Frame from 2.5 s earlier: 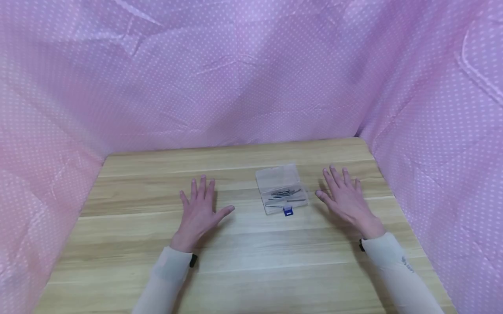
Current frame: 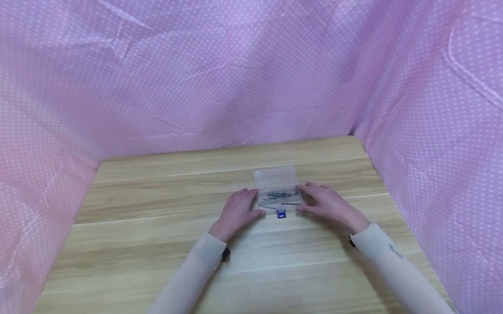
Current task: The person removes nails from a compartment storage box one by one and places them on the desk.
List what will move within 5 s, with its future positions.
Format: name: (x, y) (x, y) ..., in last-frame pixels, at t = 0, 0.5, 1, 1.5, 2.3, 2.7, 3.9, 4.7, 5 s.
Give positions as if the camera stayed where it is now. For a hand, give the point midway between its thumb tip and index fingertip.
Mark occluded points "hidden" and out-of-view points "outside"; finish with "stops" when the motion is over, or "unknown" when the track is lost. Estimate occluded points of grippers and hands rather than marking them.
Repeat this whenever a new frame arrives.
dark metal nail: hidden hidden hidden hidden hidden hidden (282, 196) (291, 189) (300, 188)
right hand: (297, 198) (296, 199) (289, 195) (279, 196) (277, 200) (278, 201) (278, 199) (291, 193) (301, 191)

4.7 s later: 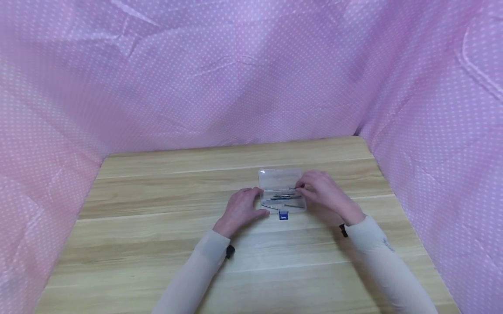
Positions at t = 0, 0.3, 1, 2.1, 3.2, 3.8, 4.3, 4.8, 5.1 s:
dark metal nail: (296, 188) (305, 187) (322, 189) (317, 192) (318, 194) (318, 194) (318, 194) hidden hidden
right hand: (296, 191) (306, 190) (323, 191) (317, 194) (316, 195) (315, 189) (308, 194) (299, 198) (293, 201)

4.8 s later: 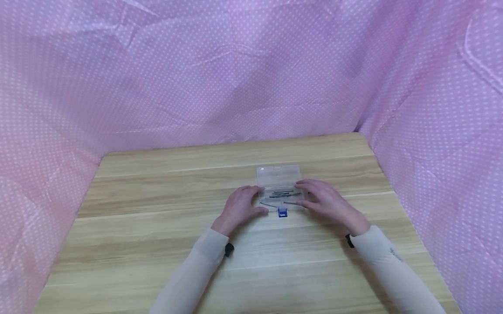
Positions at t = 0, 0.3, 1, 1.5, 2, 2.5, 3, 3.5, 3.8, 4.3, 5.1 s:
dark metal nail: (292, 203) (292, 203) (292, 203) (288, 202) (289, 202) (289, 201) (289, 200) (291, 196) (294, 192) (301, 188) (314, 187)
right hand: (296, 196) (290, 199) (287, 206) (286, 206) (287, 206) (288, 204) (287, 204) (290, 199) (292, 197) (302, 191) (314, 189)

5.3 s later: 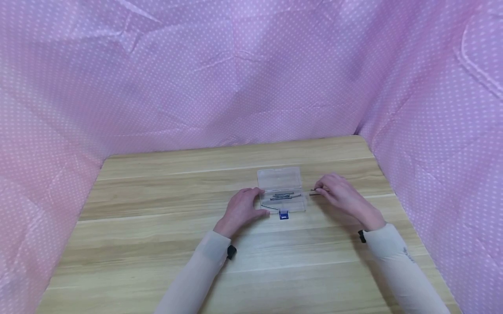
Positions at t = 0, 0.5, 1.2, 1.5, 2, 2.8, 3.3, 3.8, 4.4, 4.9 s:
right hand: (317, 191) (320, 194) (316, 197) (315, 197) (315, 198) (318, 196) (314, 193) (303, 192) (292, 193) (284, 195)

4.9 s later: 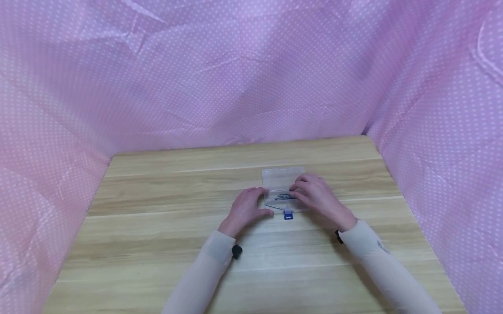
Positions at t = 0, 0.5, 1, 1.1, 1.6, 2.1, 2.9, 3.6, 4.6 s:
dark metal nail: hidden hidden hidden hidden hidden (291, 195) (295, 192) (301, 190) (314, 190)
right hand: (290, 195) (289, 195) (288, 198) (288, 198) (289, 198) (289, 198) (292, 196) (299, 194) (315, 192)

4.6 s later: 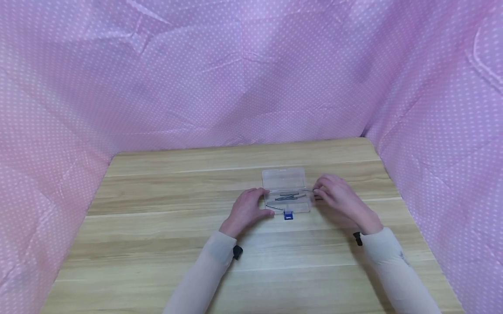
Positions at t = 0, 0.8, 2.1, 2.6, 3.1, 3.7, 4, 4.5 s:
dark metal nail: (314, 190) (327, 193) (325, 202) (324, 203) (325, 203) (325, 203) (325, 203) hidden
right hand: (315, 192) (327, 195) (328, 203) (328, 203) (328, 201) (329, 191) (322, 189) (305, 191)

